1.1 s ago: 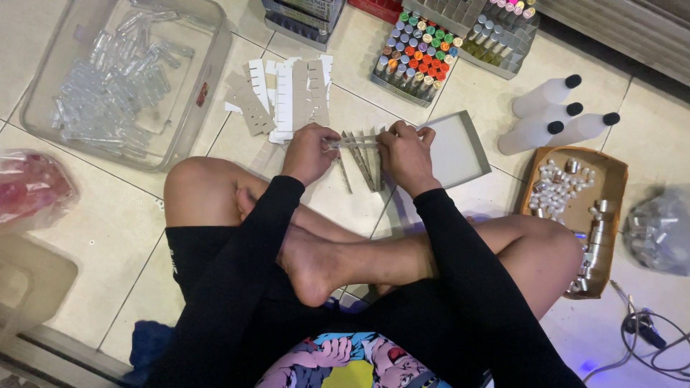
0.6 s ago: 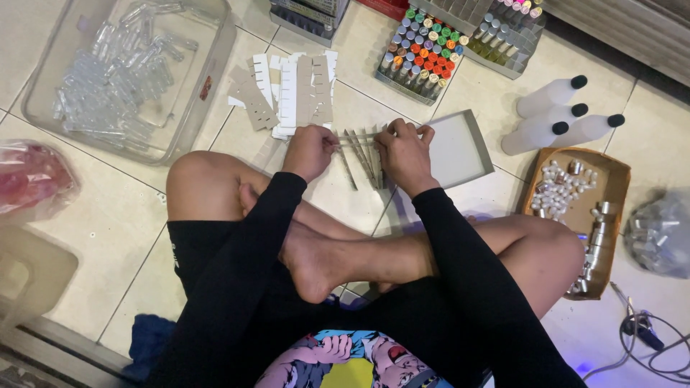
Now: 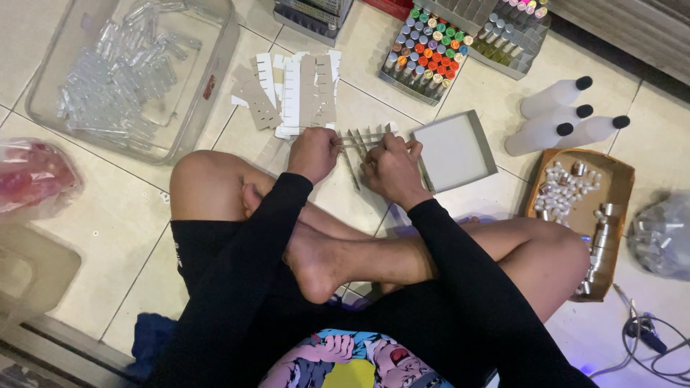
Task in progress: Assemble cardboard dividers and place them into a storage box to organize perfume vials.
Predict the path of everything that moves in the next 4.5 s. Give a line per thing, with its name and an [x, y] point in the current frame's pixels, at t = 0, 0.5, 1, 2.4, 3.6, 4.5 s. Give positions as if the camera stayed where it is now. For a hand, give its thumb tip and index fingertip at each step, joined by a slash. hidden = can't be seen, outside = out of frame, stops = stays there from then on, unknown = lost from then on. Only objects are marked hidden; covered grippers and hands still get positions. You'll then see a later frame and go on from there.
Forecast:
left hand: [335, 150]/[336, 147] [336, 151]/[337, 149] [336, 152]/[337, 151] [339, 152]/[342, 149] [355, 149]/[362, 146] [356, 151]/[361, 149]

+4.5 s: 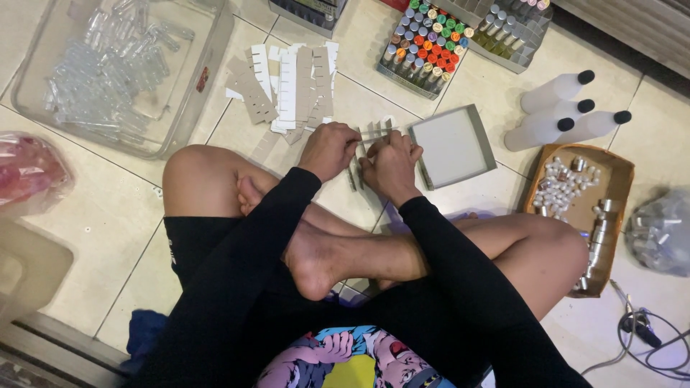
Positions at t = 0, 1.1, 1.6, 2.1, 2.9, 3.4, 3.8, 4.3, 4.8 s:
cardboard divider grid: [368, 151] [378, 156] [378, 157] [355, 157] [361, 156] stops
slotted cardboard strip: [321, 80] [321, 80] [321, 80] [321, 80] [323, 84] [359, 121] [355, 116] [358, 140] [358, 143]
left hand: [354, 143]/[359, 140] [357, 147]/[362, 145] [358, 147]/[363, 145] [303, 113]/[310, 106] [318, 124]/[315, 101] [352, 133]/[356, 117] [351, 118]/[352, 125] [329, 146]/[335, 140] [327, 150]/[330, 146]
right hand: [363, 162]/[372, 160] [403, 168]/[407, 168] [395, 167]/[397, 167] [368, 133]/[369, 133] [341, 98]/[342, 93] [364, 136]/[362, 127] [376, 129]/[375, 121] [391, 136]/[385, 132] [390, 140]/[382, 138]

